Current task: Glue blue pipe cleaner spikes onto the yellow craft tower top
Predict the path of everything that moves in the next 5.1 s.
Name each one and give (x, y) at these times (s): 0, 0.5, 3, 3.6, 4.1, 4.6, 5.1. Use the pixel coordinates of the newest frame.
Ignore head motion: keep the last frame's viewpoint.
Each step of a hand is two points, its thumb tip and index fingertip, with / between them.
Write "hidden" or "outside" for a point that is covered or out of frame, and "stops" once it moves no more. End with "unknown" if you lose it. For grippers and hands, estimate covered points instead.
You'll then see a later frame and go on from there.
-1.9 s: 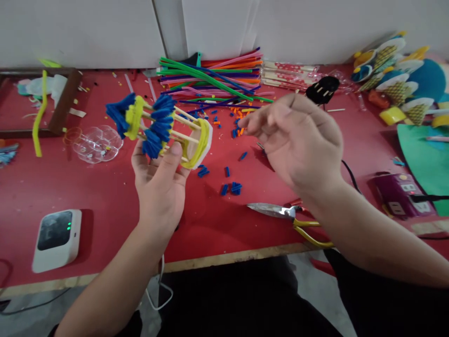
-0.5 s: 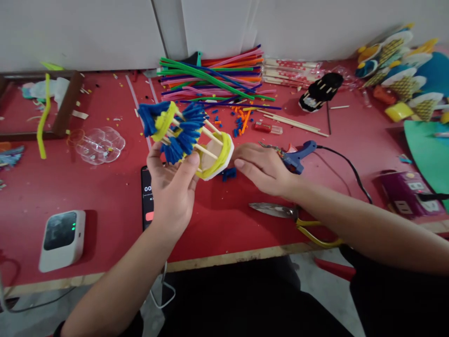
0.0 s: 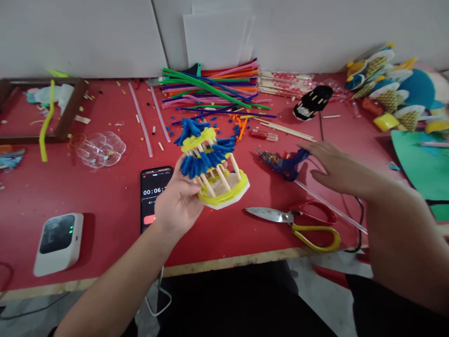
blue and yellow craft tower: (210, 163) (213, 170) (220, 171) (217, 170) (193, 157) (195, 159) (215, 169)
blue hot glue gun: (286, 163) (304, 147) hidden (309, 189) (279, 166) (261, 170) (262, 168)
left hand: (203, 182)/(199, 156) (243, 197)/(190, 158) (238, 194)/(205, 157) (230, 197)/(199, 156) (223, 177)/(179, 155) (225, 180)/(178, 154) (237, 191)/(204, 161)
right hand: (306, 168)/(295, 147) (305, 156)/(306, 148) unknown

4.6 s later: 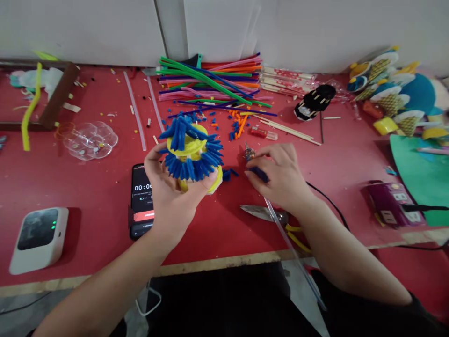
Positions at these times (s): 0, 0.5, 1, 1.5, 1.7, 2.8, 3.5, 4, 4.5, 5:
blue and yellow craft tower: (189, 154) (211, 166) (231, 181) (237, 182) stops
short blue pipe cleaner piece: hidden hidden (276, 170) (271, 174) (270, 174) (267, 179) (266, 183) (266, 182) stops
left hand: (220, 178)/(171, 148) (233, 190)/(199, 157) (244, 206)/(220, 163) (249, 205)/(229, 165) (249, 206)/(231, 167) (249, 210)/(228, 165) (251, 211)/(229, 165) (253, 213)/(227, 164) (250, 211)/(231, 166) (249, 210)/(233, 167)
right hand: (250, 168)/(248, 167) (246, 165)/(244, 171) (271, 174)/(269, 171) (268, 185)/(272, 179) (267, 184)/(271, 178) (261, 192)/(265, 183) (260, 191)/(261, 185) (263, 189)/(263, 185) (265, 191)/(264, 186) (265, 192)/(262, 187)

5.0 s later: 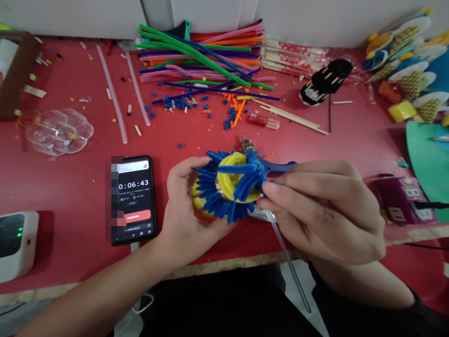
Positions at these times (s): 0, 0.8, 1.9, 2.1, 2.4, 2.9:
right hand: (262, 196)/(257, 193) (263, 192)/(259, 192) (266, 188)/(258, 194) (266, 188)/(257, 194) (263, 191)/(256, 198) (264, 196)/(257, 201)

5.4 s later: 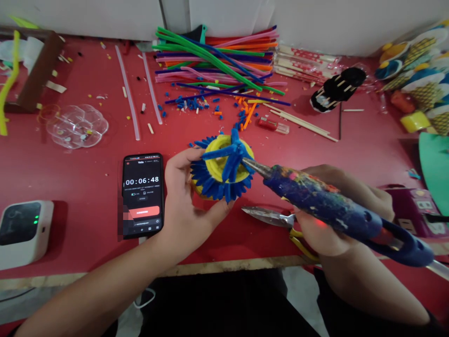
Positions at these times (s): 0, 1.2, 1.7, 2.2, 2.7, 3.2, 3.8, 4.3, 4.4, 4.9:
blue and yellow craft tower: (222, 167) (218, 164) (218, 162) (217, 162) (221, 166) (221, 164) (233, 173) (261, 153) (292, 132) (279, 143)
blue hot glue gun: (337, 211) (327, 217) (331, 215) (337, 213) (340, 212) (303, 183) (273, 159) stops
left hand: (240, 200)/(211, 156) (234, 201)/(200, 154) (236, 197)/(200, 154) (235, 195)/(201, 153) (237, 203)/(210, 158) (239, 198)/(203, 152) (255, 214)/(208, 154) (230, 208)/(207, 134) (185, 180)/(160, 118) (167, 173)/(152, 133)
right hand: (298, 197)/(295, 198) (296, 219)/(291, 204) (299, 210)/(296, 204) (300, 205)/(298, 201) (305, 201)/(303, 199) unknown

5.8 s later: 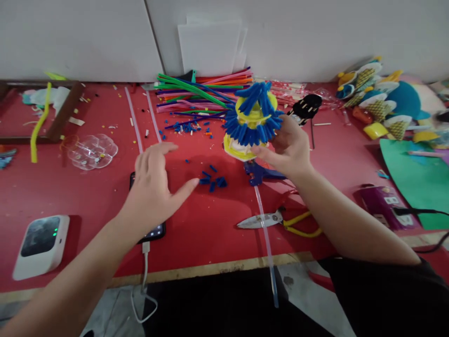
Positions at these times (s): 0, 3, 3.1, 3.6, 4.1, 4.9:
blue and yellow craft tower: (253, 123) (215, 194) (216, 194) (218, 197) stops
short blue pipe cleaner piece: hidden (260, 193) (250, 197) (231, 199) stops
left hand: (194, 186)/(179, 150) (238, 221)/(207, 175) (238, 223)/(208, 174) (238, 227)/(212, 176) (239, 230)/(212, 177) (239, 228)/(215, 178)
right hand: (249, 152)/(256, 128) (245, 210)/(257, 195) (249, 215)/(272, 183) (235, 213)/(262, 164) (229, 216)/(248, 176) (230, 209)/(231, 195)

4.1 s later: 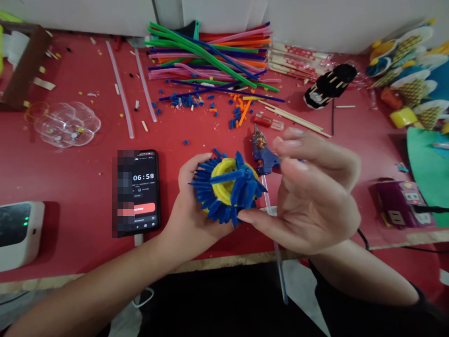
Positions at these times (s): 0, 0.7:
right hand: (240, 213)/(291, 162) (241, 205)/(247, 187)

